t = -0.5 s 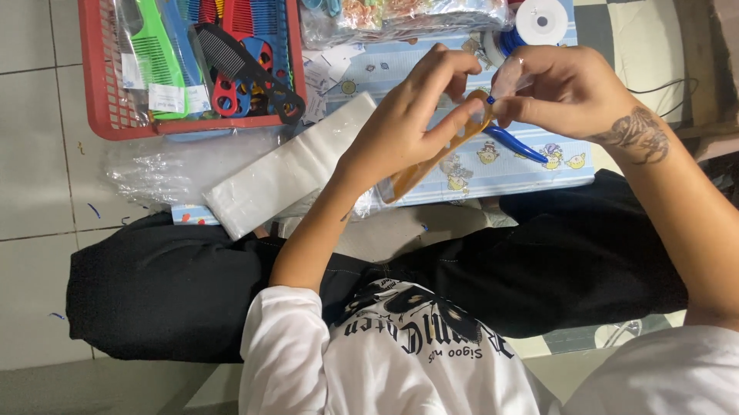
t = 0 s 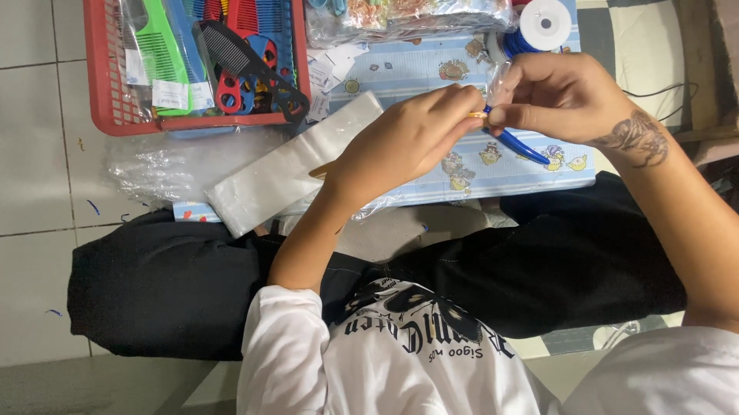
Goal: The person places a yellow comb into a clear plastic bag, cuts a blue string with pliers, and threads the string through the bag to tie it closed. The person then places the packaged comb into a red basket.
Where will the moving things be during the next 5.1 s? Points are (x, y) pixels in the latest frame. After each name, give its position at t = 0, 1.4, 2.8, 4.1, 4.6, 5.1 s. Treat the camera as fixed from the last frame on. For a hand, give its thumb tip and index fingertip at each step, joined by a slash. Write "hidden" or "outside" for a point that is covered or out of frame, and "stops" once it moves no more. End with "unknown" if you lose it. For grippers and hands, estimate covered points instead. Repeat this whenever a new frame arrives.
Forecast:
yellow comb in clear plastic bag: (404, 144) (424, 184) (411, 188) hidden hidden (166, 60)
left hand: (476, 125)/(463, 123) (487, 139)/(500, 148) (478, 122)/(494, 174) unknown
right hand: (501, 119)/(491, 110) (514, 143)/(499, 124) (510, 128)/(501, 108) (524, 118)/(509, 71) (496, 125)/(480, 89) (494, 130)/(479, 98)

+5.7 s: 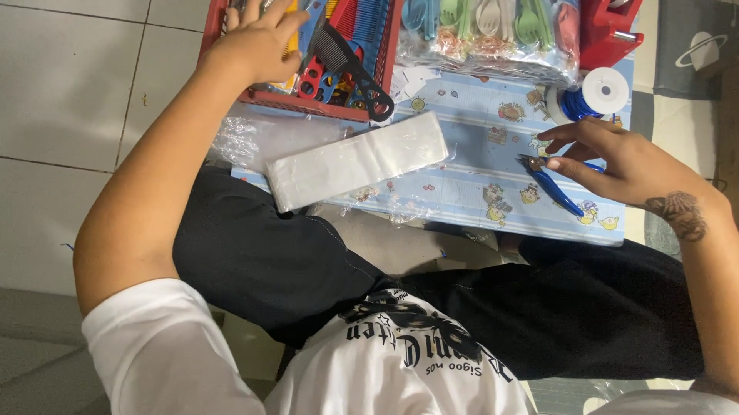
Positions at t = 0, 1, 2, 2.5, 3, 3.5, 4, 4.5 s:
yellow comb in clear plastic bag: (289, 48) (274, 19) (269, 39) (263, 41) (255, 43) stops
green comb in clear plastic bag: hidden (285, 39) (298, 47) (300, 50) (295, 43) stops
left hand: (294, 53)/(304, 13) (279, 49)/(301, 19) (278, 50)/(284, 12) (285, 50)/(299, 20) (320, 72)/(329, 69) (365, 115)/(370, 126) (318, 159)/(316, 166) (184, 113)/(180, 102)
right hand: (558, 170)/(547, 144) (557, 171)/(545, 146) (555, 175)/(543, 150) (552, 176)/(540, 149) (552, 176)/(539, 151) (550, 175)/(538, 150) (551, 177)/(536, 162) (561, 191)/(549, 170)

